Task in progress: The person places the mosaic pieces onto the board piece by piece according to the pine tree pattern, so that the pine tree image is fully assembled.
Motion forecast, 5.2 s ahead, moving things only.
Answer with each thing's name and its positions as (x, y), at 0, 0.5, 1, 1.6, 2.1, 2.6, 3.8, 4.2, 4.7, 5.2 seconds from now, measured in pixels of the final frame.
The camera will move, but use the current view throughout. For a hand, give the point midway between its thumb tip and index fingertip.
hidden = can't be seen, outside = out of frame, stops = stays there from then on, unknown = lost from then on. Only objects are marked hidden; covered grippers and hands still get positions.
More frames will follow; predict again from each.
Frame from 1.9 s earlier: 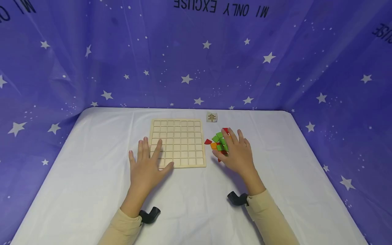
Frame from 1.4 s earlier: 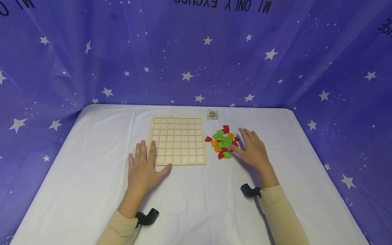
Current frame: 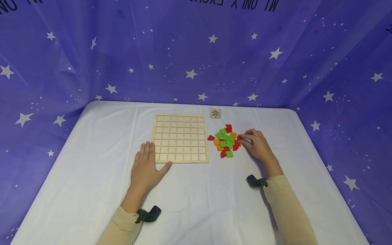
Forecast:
red triangle tile: (239, 138) (239, 138) (239, 138) (240, 133) (216, 122) (192, 120) (181, 119) stops
right hand: (239, 139) (239, 139) (239, 140) (240, 135) (216, 123) (191, 121) (179, 121) stops

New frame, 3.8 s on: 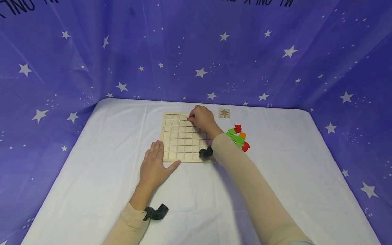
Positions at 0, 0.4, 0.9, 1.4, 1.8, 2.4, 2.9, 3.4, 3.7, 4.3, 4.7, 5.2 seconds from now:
right hand: (187, 120) (187, 119) (188, 120) (189, 120) (192, 120) (223, 124) (241, 127) (241, 127) (241, 124) (240, 125) (241, 127) (237, 123)

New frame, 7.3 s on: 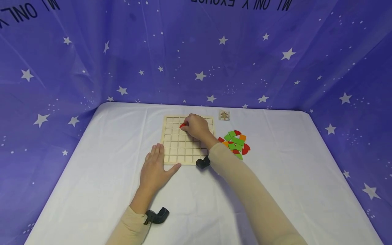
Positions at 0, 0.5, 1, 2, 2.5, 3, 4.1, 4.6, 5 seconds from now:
right hand: (181, 127) (181, 127) (181, 129) (183, 127) (199, 129) (228, 134) (238, 143) stops

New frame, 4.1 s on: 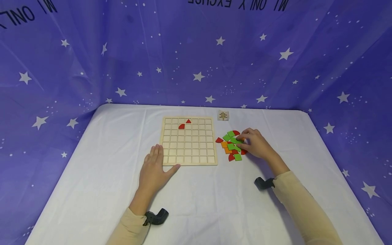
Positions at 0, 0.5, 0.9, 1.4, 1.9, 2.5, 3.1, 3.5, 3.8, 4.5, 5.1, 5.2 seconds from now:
green square tile: (239, 142) (240, 142) (241, 141) (240, 141) (240, 141) (239, 140) (229, 134) (209, 131) (197, 129) (188, 127) stops
right hand: (236, 143) (237, 140) (238, 141) (239, 142) (238, 142) (238, 142) (227, 136) (208, 133) (194, 131) (186, 130) stops

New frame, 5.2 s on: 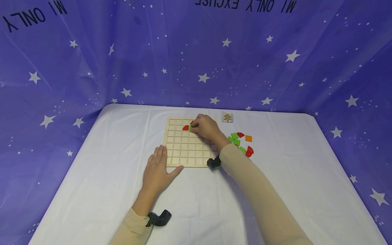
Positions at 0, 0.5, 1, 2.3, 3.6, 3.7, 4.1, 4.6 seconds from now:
right hand: (189, 130) (189, 129) (189, 130) (216, 136) (248, 151) (248, 149) (249, 148) (252, 146)

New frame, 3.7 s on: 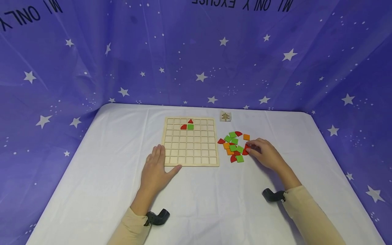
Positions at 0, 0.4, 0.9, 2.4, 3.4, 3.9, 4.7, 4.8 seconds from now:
red quarter-circle tile: (248, 148) (249, 147) (250, 147) (252, 147) (252, 147) (248, 141) (213, 128) (207, 128)
right hand: (246, 148) (246, 147) (250, 145) (250, 147) (250, 149) (246, 142) (210, 130) (204, 130)

